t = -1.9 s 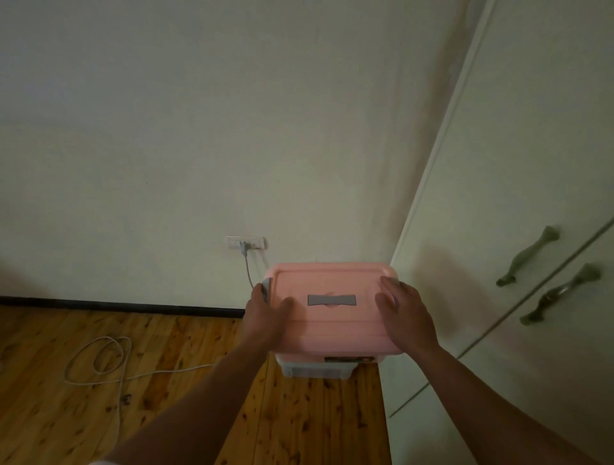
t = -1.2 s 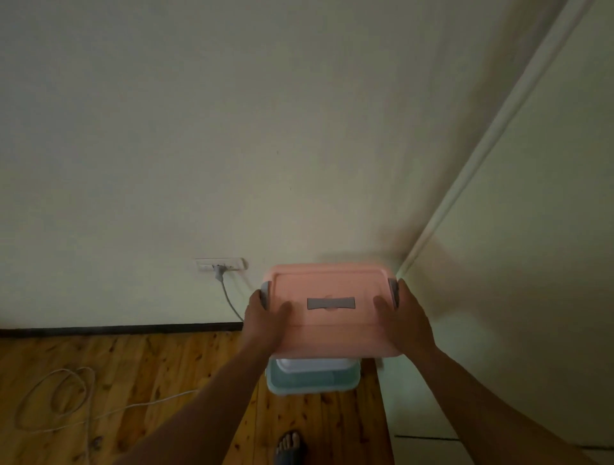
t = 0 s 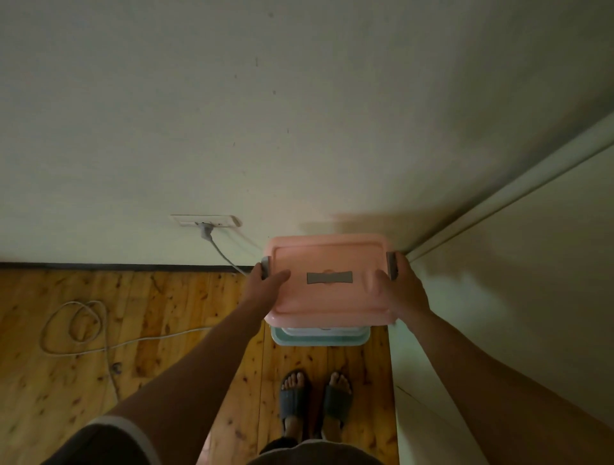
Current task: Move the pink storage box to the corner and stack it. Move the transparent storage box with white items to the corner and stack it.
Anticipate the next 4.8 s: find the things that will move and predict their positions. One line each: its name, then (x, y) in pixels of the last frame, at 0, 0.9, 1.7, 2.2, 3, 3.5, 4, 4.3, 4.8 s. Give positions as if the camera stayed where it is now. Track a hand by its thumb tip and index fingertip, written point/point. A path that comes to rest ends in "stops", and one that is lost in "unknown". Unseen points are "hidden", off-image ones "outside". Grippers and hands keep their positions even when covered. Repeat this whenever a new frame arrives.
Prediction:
left hand: (287, 271)/(274, 265) (291, 274)/(279, 267) (296, 259)/(270, 239) (310, 246)/(298, 225) (340, 258)/(340, 229) (448, 399)/(453, 355) outside unknown
right hand: (377, 271)/(381, 258) (373, 274)/(382, 257) (392, 263)/(408, 243) (413, 255)/(427, 227) (432, 308)/(464, 271) outside/(571, 459) outside unknown

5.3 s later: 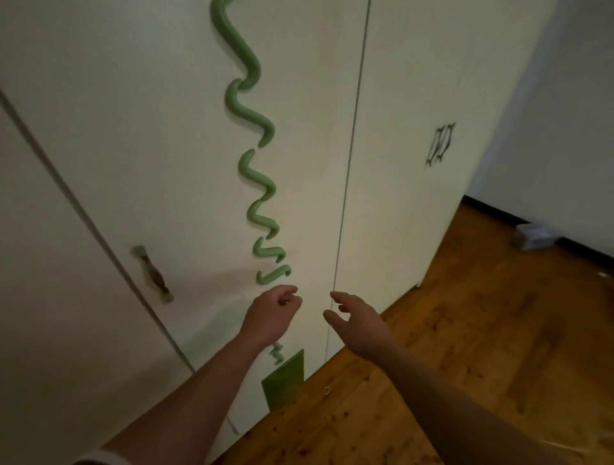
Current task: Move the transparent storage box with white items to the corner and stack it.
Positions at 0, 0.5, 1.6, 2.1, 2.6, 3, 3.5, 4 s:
left hand: (300, 295)/(299, 285) (409, 294)/(406, 286) (588, 251)/(580, 248) (599, 208)/(593, 207) outside outside outside outside
right hand: (323, 307)/(330, 288) (432, 312)/(439, 297) outside outside outside outside outside outside

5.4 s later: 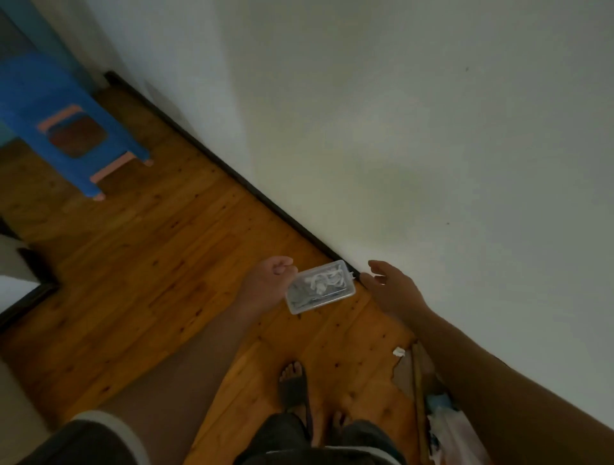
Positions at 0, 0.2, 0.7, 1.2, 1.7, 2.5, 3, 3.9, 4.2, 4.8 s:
transparent storage box with white items: (320, 287) (320, 287) (320, 287) (320, 287) (320, 287) (318, 288) (318, 289) (306, 286) (298, 282) (267, 272)
left hand: (295, 265)/(291, 255) (292, 262)/(287, 255) (302, 267)/(296, 265) (300, 280)/(288, 274) (303, 288)/(285, 277) (308, 291)/(278, 281) (308, 291)/(278, 283) (292, 289)/(260, 279) (281, 286)/(247, 275) (242, 279)/(196, 274)
right hand: (363, 271)/(367, 262) (358, 263)/(361, 255) (354, 262)/(356, 254) (339, 272)/(342, 262) (333, 278)/(341, 264) (330, 282)/(342, 261) (330, 283)/(341, 262) (319, 278)/(331, 254) (309, 272)/(321, 246) (278, 258)/(290, 226)

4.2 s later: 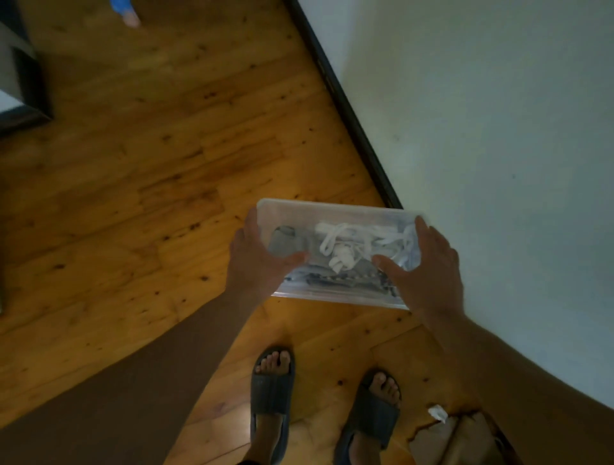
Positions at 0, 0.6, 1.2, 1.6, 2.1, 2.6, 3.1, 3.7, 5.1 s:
transparent storage box with white items: (341, 254) (244, 207) hidden hidden hidden hidden hidden hidden hidden
left hand: (309, 253)/(256, 205) (204, 211)/(103, 144) unknown
right hand: (374, 252)/(419, 212) (327, 194)/(400, 117) unknown

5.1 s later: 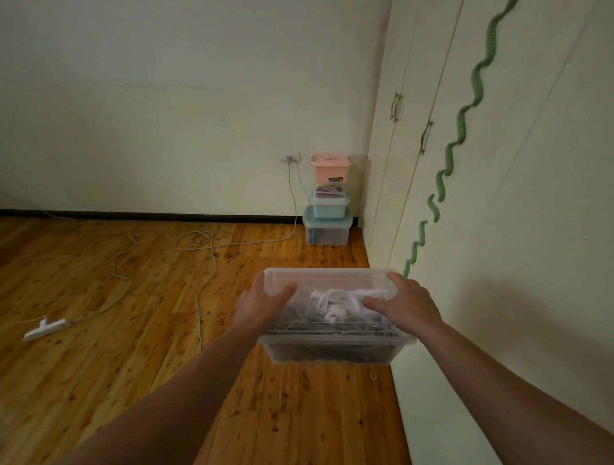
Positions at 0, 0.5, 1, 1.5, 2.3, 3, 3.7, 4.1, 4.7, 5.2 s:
transparent storage box with white items: (333, 315) (343, 258) (319, 201) (313, 178) (330, 152) (323, 137) (327, 129) (331, 131) (331, 137) (331, 138)
left hand: (292, 282)/(267, 270) (309, 233)/(289, 230) (295, 182)/(284, 180) (293, 162)/(282, 161) (314, 139)/(299, 140) (310, 125)/(299, 128) (315, 120)/(305, 122) (319, 124)/(308, 125) (319, 130)/(309, 132) (319, 132)/(310, 133)
right hand: (360, 295)/(384, 271) (363, 240)/(380, 226) (334, 188)/(353, 180) (327, 166)/(343, 159) (342, 142)/(353, 138) (333, 129)/(345, 127) (337, 123)/(346, 121) (340, 127)/(347, 125) (343, 131)/(348, 132) (342, 133)/(348, 132)

